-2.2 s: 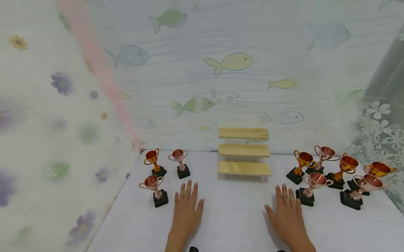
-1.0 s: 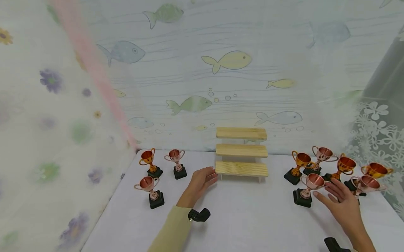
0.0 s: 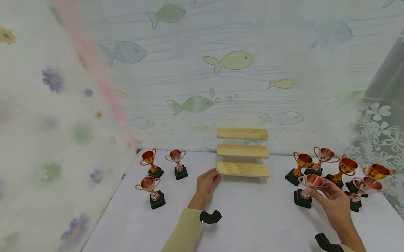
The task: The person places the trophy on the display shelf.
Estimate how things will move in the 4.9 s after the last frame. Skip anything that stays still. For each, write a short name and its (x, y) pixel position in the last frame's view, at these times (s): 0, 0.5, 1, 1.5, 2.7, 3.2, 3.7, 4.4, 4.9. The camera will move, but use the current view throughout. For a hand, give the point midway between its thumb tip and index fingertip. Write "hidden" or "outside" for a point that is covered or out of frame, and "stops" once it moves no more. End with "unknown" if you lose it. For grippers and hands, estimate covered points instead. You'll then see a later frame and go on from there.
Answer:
rose-gold trophy with black base: (308, 190) (305, 188) (300, 185) (290, 177) (255, 161) (249, 152) (244, 142) (239, 127) (236, 124)
right hand: (310, 182) (305, 180) (301, 177) (291, 169) (254, 154) (248, 145) (243, 134) (237, 121) (234, 115)

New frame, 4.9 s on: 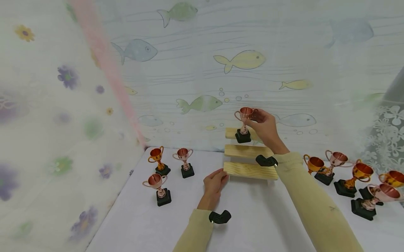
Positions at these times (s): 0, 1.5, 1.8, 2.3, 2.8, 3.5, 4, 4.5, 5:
rose-gold trophy with black base: (245, 124) (236, 120) stops
right hand: (243, 116) (235, 113) (235, 112) (234, 113) (245, 120) (281, 148) (315, 160) (315, 161) (311, 162)

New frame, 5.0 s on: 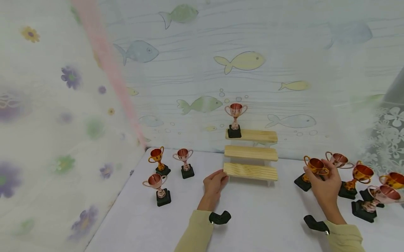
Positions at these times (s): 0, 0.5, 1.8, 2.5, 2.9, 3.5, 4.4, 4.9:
gold trophy with black base: (309, 174) (310, 174) (308, 170) (293, 164) (287, 160) (282, 153) (267, 136) (263, 132)
right hand: (311, 163) (312, 164) (309, 162) (294, 156) (287, 151) (281, 144) (267, 127) (263, 122)

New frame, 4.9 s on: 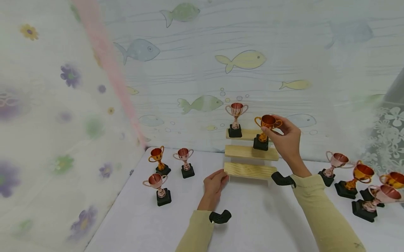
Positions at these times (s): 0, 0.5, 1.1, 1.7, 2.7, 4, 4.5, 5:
gold trophy with black base: (264, 132) (261, 127) (256, 123) (254, 121) stops
right hand: (264, 122) (261, 117) (255, 112) (254, 111) (251, 113) (328, 143) unknown

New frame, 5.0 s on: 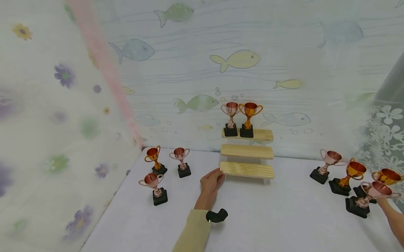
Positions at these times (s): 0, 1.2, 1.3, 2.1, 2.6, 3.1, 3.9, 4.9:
rose-gold trophy with black base: (368, 198) (368, 198) (368, 198) (361, 205) (345, 203) (311, 195) (276, 175) (277, 143)
right hand: outside (381, 187) (381, 187) (371, 194) (354, 194) (315, 189) (279, 168) (279, 134)

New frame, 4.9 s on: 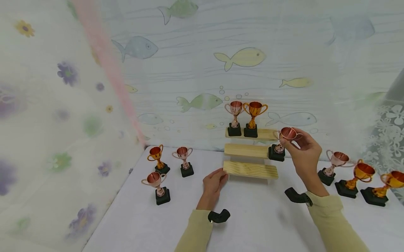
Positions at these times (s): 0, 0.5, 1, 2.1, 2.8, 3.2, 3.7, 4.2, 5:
rose-gold trophy with black base: (282, 143) (281, 133) (280, 128) (274, 121) stops
right hand: (284, 134) (282, 123) (282, 117) (275, 109) (274, 110) (283, 115) (298, 139) (334, 155) (335, 150)

